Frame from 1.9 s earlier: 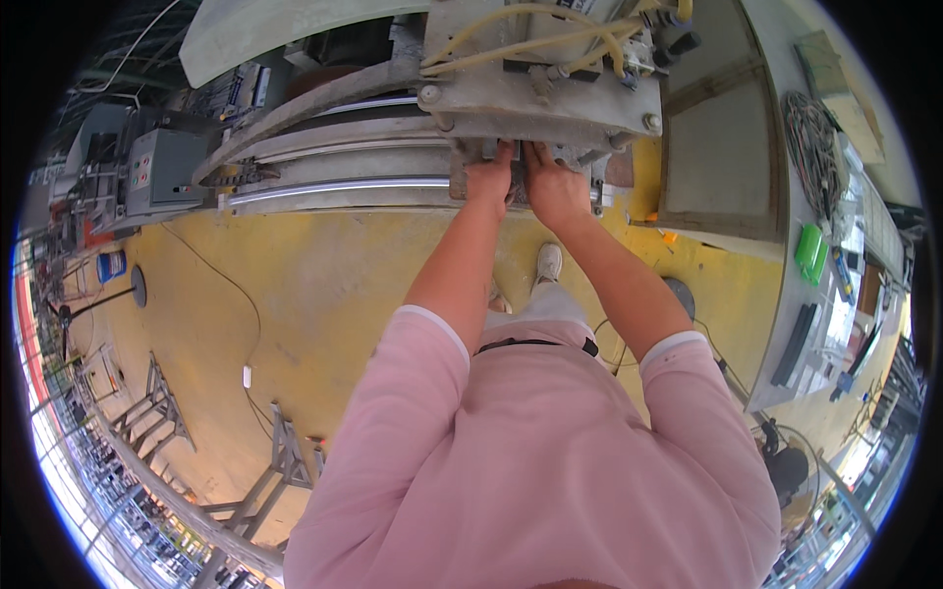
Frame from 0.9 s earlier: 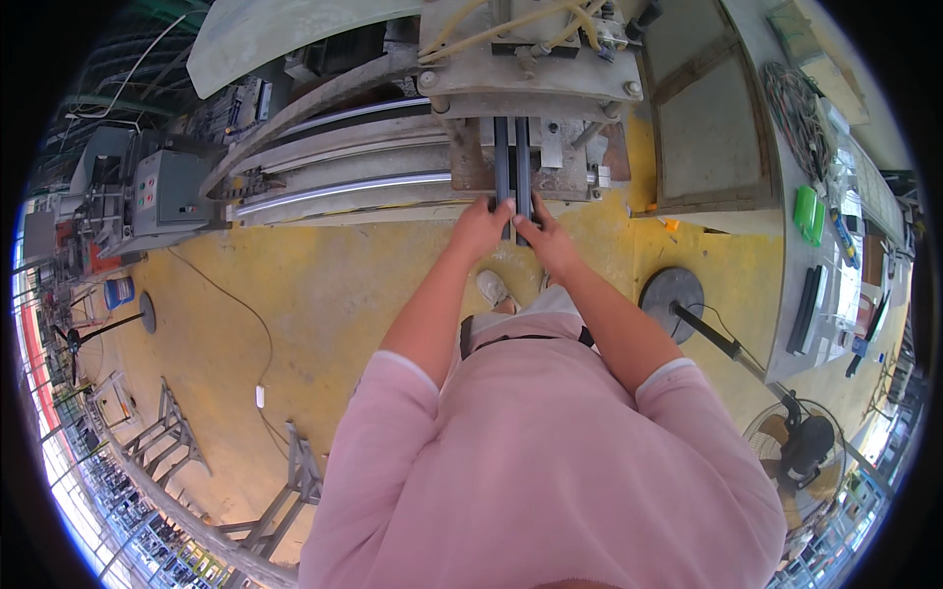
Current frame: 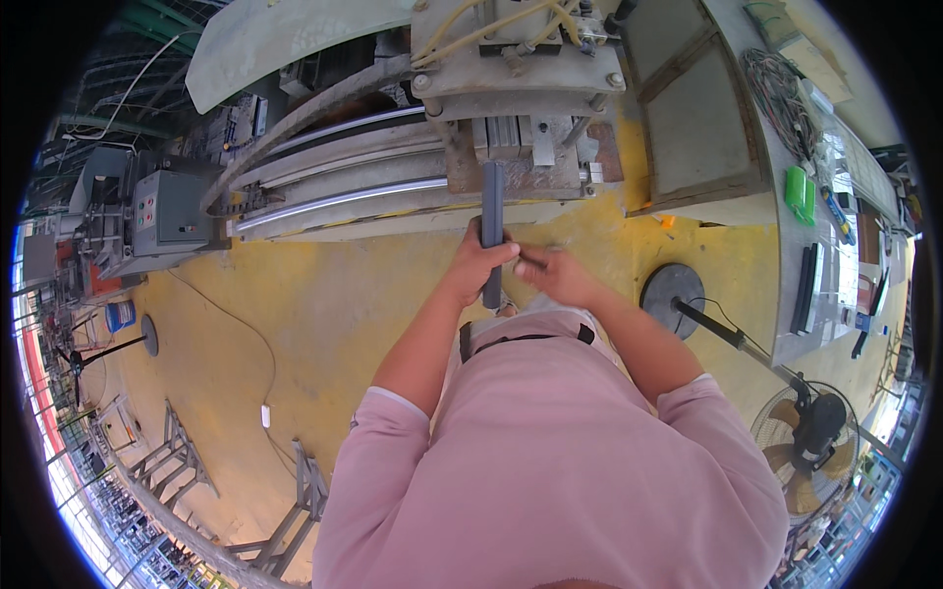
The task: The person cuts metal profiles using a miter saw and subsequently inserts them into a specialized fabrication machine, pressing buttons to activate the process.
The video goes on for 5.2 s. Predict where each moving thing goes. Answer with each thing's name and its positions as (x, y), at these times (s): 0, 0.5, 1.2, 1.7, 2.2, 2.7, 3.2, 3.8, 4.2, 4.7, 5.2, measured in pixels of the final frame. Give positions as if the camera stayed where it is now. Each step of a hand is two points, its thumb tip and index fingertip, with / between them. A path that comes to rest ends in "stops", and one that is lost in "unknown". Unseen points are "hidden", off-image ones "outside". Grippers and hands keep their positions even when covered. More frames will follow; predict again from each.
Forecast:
dark gray metal profile: (489, 233) (490, 253) (487, 253) (484, 254) (491, 258) (506, 239) (497, 247) (494, 243) (491, 242) (494, 246) (507, 264)
dark gray metal profile: (498, 233) (500, 256) (497, 256) (495, 256) (502, 259) hidden hidden hidden hidden hidden hidden
left hand: (515, 246)/(502, 229) (511, 278)/(498, 246) (508, 274)/(497, 250) (507, 274)/(495, 247) (510, 278)/(491, 244) (495, 275)/(477, 222) (492, 248)/(468, 201) (446, 246)/(453, 178) (441, 267)/(446, 188) (440, 280)/(449, 197) (479, 262)/(506, 225)
right hand: (519, 266)/(520, 234) (538, 204)/(538, 189) (543, 197)/(543, 190) (537, 200)/(538, 191) (544, 204)/(540, 196) (568, 193)/(566, 202) (567, 269)/(566, 249) (578, 297)/(595, 269) (576, 297)/(590, 271) (573, 296)/(587, 274) (535, 304)/(529, 240)

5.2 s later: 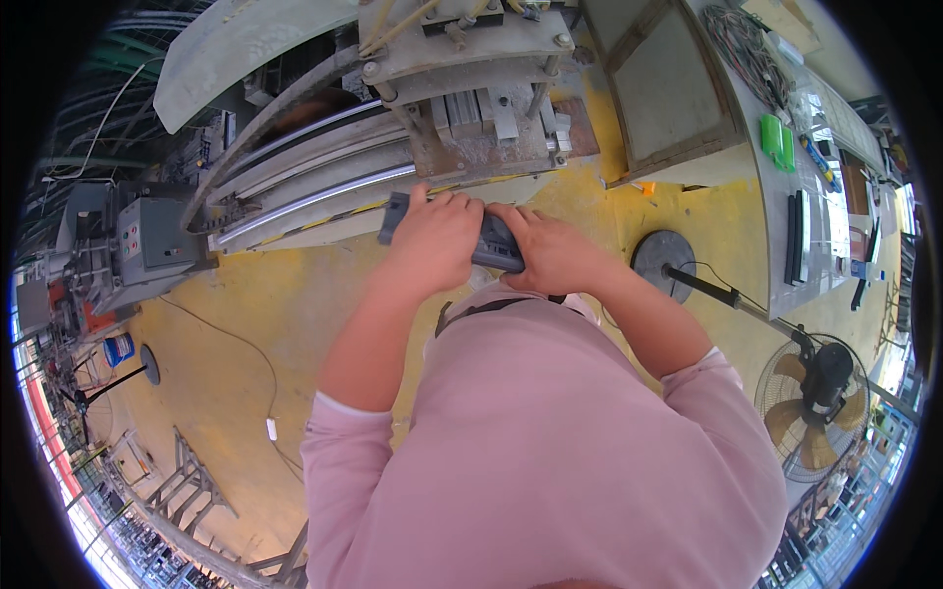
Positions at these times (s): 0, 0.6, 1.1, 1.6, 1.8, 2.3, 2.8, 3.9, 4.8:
dark gray metal profile: (479, 239) (473, 181) (471, 182) (471, 179) (467, 165) (467, 160) (461, 138) (456, 116) (450, 124)
dark gray metal profile: hidden (485, 180) (489, 175) (488, 168) (483, 145) (484, 138) (478, 116) stops
left hand: (450, 240)/(473, 200) (474, 177)/(481, 185) (471, 177)/(472, 179) (471, 176)/(473, 177) (467, 164)/(467, 170) (474, 230)/(466, 211) (466, 180)/(451, 184) (456, 130)/(443, 136) (461, 143)/(426, 154)
right hand: (511, 276)/(498, 212) (474, 202)/(474, 201) (480, 198)/(494, 193) (481, 189)/(494, 177) (484, 160)/(490, 158) (503, 184)/(510, 168) (490, 137)/(510, 111) (484, 129)/(496, 103) (591, 80)/(577, 80)

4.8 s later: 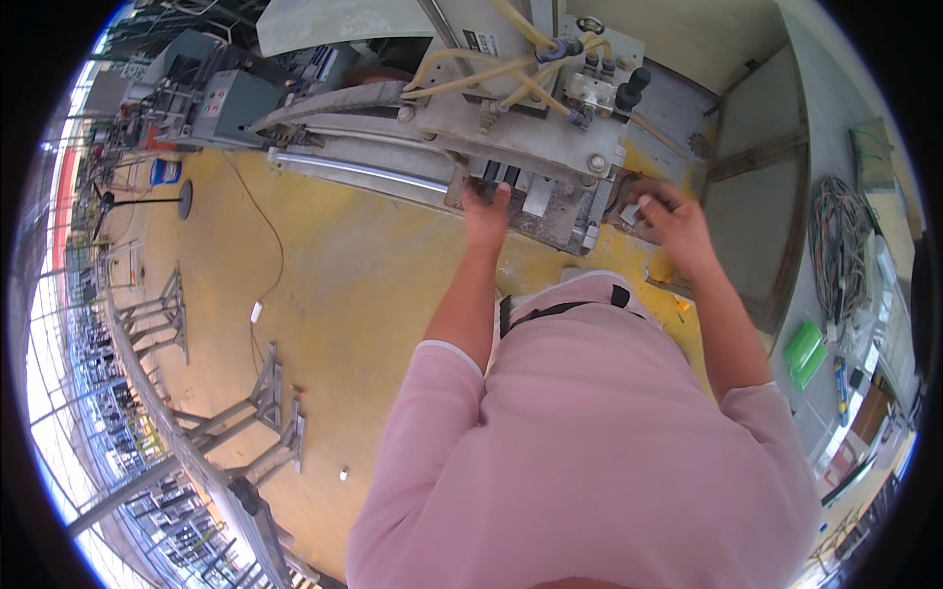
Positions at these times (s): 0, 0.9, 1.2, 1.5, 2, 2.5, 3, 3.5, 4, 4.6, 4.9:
sliding machine carriage with pneumatic clamp: (513, 121) (513, 121) (513, 121) (518, 126) (508, 118) (491, 100) (473, 96) (451, 81) (477, 64) (462, 53) (406, 60)
left hand: (507, 187)/(476, 178) (483, 367)/(483, 370) (478, 313)/(474, 307) (476, 331)/(472, 326) (469, 326)/(465, 321) (467, 335)/(464, 332) (473, 331)/(474, 325) (480, 341)/(481, 333) (502, 360)/(504, 352) (509, 381)/(509, 374) (506, 393)/(505, 385)
right hand: (642, 201)/(633, 192) (630, 208)/(622, 190) (603, 203)/(599, 174) (571, 191)/(588, 184) (547, 177)/(567, 173) (553, 166)/(565, 162) (537, 151)/(550, 146) (521, 124)/(541, 121) (545, 106)/(568, 103) (533, 98)/(556, 100) (499, 98)/(513, 87)

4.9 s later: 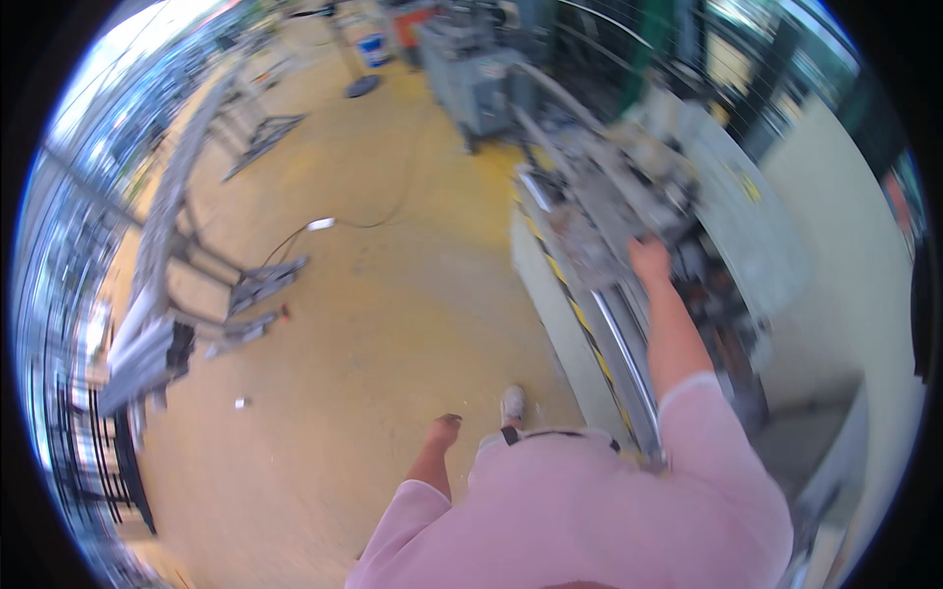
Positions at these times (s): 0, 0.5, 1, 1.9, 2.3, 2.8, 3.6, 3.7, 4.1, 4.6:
dark gray metal profile: (609, 272) (609, 272) (609, 272) (609, 272) (609, 272) (609, 272) (651, 376) (653, 375) (635, 383) (608, 415)
dark gray metal profile: (615, 283) (615, 283) (615, 283) (615, 283) (615, 283) (615, 283) (654, 394) (649, 396) (622, 403) (604, 422)
sliding machine carriage with pneumatic clamp: (626, 184) (664, 243) (711, 330) (729, 369) stops
left hand: (460, 419)/(462, 414) (453, 434)/(457, 434) (513, 398)/(516, 393) (503, 438)/(502, 435) (590, 390)/(590, 386) (654, 372)/(644, 357) (635, 391)/(632, 365) (641, 387)/(634, 365) (618, 398)/(613, 384) (599, 432)/(602, 423)
right hand: (641, 241)/(648, 243) (656, 303)/(667, 306) (692, 390)/(697, 390) (793, 424)/(796, 415) (795, 425)/(799, 418) (641, 421)/(661, 413) (607, 420)/(636, 412) (617, 412)/(641, 414) (602, 413)/(616, 414) (575, 430)/(603, 427)

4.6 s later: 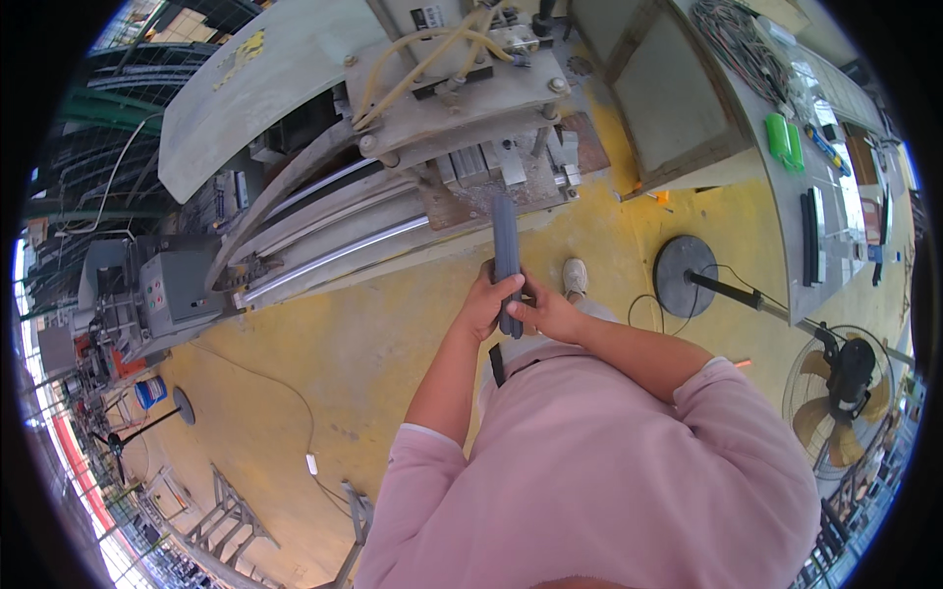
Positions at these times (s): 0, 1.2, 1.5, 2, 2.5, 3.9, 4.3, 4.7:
dark gray metal profile: (501, 259) (819, 220) (836, 220) (827, 240) stops
dark gray metal profile: (511, 261) (818, 225) (838, 223) (833, 248) (833, 248) hidden hidden hidden
dark gray metal profile: hidden (832, 239) (832, 239) (829, 224) (822, 240) (478, 248) (475, 238) (474, 239)
dark gray metal profile: hidden (824, 239) (824, 239) (825, 224) (818, 244) (482, 244) (479, 235) (478, 236)
left hand: (518, 276)/(512, 263) (795, 273)/(792, 219) (770, 260)/(762, 230) (732, 234)/(718, 214) (762, 249)/(796, 221) (502, 257)/(476, 236) (492, 248)/(471, 228) (484, 249)/(470, 232)
right hand: (510, 306)/(517, 262) (819, 217)/(816, 204) (825, 232)/(843, 221) (805, 229)/(822, 207) (804, 202)/(773, 217) (485, 212)/(483, 227) (482, 202)/(477, 222) (484, 204)/(474, 223)

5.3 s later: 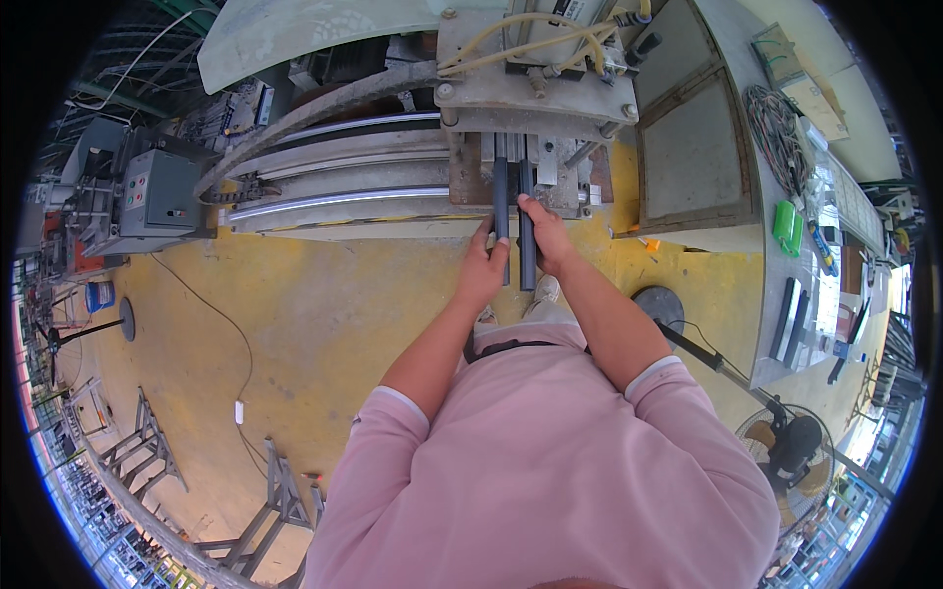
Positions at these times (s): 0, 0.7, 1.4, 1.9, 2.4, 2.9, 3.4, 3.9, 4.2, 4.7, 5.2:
dark gray metal profile: (501, 218) (499, 212) (498, 213) (498, 175) (499, 154) (493, 153) (499, 150) stops
dark gray metal profile: (526, 225) (521, 216) (518, 210) (520, 183) (521, 183) (518, 150) stops
left hand: (502, 240)/(490, 218) (500, 240)/(488, 219) (493, 270)/(487, 235) (494, 216)/(472, 184) (496, 182)/(471, 170) (483, 202)/(467, 199) (500, 165)/(468, 164) (442, 218)/(439, 214) (445, 312)/(446, 311) (500, 363)/(495, 361) (492, 331)/(485, 332)
right hand: (524, 198)/(514, 204) (516, 190)/(518, 193) (523, 280)/(529, 253) (522, 234)/(535, 207) (519, 234)/(528, 207) (517, 171)/(543, 147) (518, 167)/(543, 147) (625, 150)/(627, 142) (628, 48)/(619, 30) (603, 148)/(593, 127) (587, 146)/(589, 135)

